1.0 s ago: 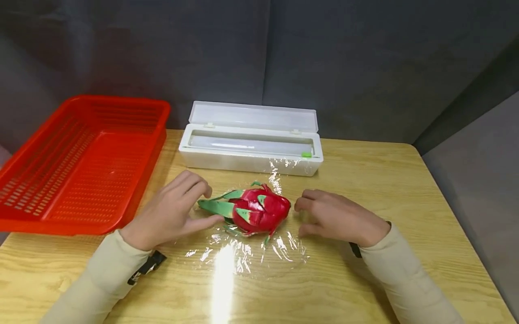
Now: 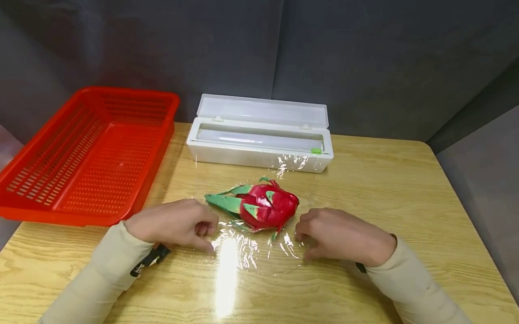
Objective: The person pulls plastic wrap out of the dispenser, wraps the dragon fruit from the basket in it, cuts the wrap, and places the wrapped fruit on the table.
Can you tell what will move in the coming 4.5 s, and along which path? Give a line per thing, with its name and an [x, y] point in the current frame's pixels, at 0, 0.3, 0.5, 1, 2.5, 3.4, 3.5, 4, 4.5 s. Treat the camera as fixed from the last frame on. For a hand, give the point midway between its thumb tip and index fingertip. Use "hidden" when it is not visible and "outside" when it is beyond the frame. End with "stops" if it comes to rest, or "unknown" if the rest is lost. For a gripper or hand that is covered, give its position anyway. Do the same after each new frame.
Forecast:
clear plastic wrap sheet: [256, 221] [256, 221] [256, 221] [256, 221] [256, 216] [256, 213] [256, 213] [257, 210] [258, 208]
left hand: [218, 243] [213, 251] [209, 255] [204, 259] [202, 238] [208, 231] [209, 229] [216, 214] [220, 205]
right hand: [310, 250] [313, 256] [312, 259] [313, 260] [314, 255] [316, 249] [316, 248] [317, 239] [315, 229]

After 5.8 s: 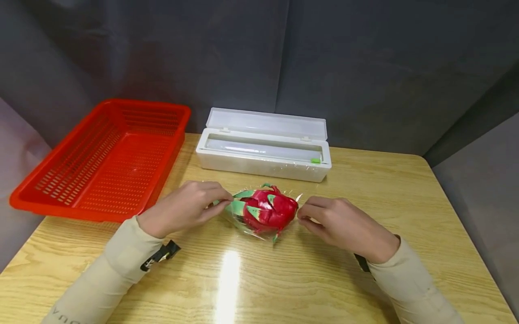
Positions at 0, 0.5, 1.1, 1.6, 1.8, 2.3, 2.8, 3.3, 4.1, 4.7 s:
red and green dragon fruit: [266, 211] [266, 211] [266, 211] [266, 211] [266, 211] [264, 206] [263, 204] [263, 200] [262, 196] [262, 196]
clear plastic wrap sheet: [263, 209] [263, 208] [263, 206] [263, 206] [264, 205] [263, 203] [263, 202] [262, 196] [262, 191] [262, 190]
left hand: [238, 204] [242, 202] [249, 199] [250, 197] [252, 194] [247, 190] [249, 191] [247, 195] [251, 197] [253, 197]
right hand: [306, 222] [304, 220] [301, 217] [298, 213] [297, 212] [298, 209] [293, 208] [293, 203] [285, 198] [286, 198]

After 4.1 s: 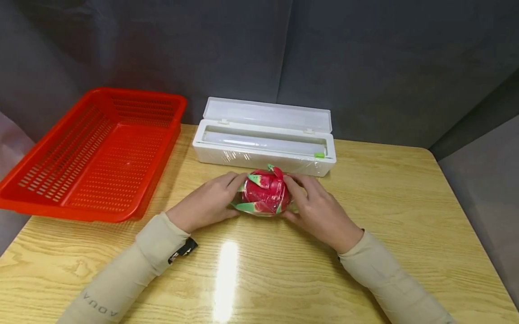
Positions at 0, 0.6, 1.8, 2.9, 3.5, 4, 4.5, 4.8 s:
red and green dragon fruit: [264, 193] [264, 193] [265, 197] [266, 200] [266, 202] stops
left hand: [252, 194] [254, 194] [256, 199] [256, 202] [255, 205] stops
right hand: [288, 195] [289, 195] [291, 199] [293, 200] [292, 202] stops

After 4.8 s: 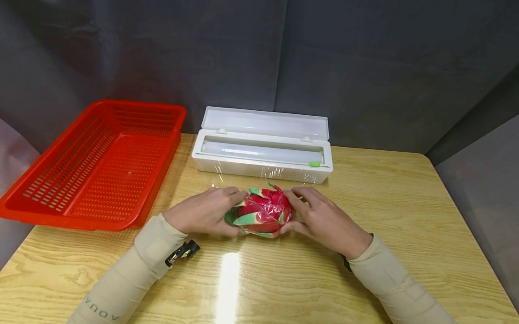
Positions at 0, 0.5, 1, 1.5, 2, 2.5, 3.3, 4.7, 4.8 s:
left hand: [254, 213] [252, 216] [253, 216] [253, 216] [253, 216] [253, 216] [251, 223] [249, 226] [248, 226]

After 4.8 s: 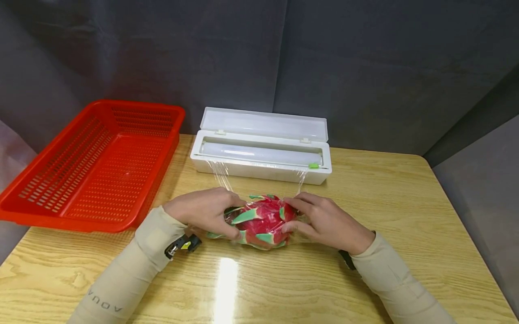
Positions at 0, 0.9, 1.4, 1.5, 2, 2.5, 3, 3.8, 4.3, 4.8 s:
red and green dragon fruit: [264, 222] [263, 223] [263, 224] [263, 224] [264, 224] [265, 223] [265, 221] [265, 216] [266, 212] [266, 209]
left hand: [247, 227] [252, 221] [253, 220] [252, 220] [252, 224] [250, 224] [250, 223] [251, 210] [253, 194] [259, 199]
right hand: [289, 213] [289, 212] [289, 211] [289, 211] [290, 211] [290, 209] [290, 209] [289, 203] stops

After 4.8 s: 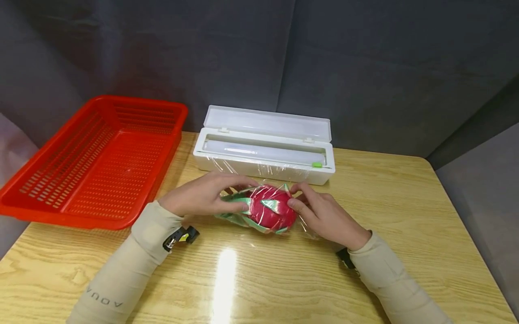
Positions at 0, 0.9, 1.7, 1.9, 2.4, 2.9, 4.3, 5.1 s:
right hand: [295, 199] [292, 208] [290, 203] [291, 204] [290, 202] [291, 205] [293, 207] [295, 215]

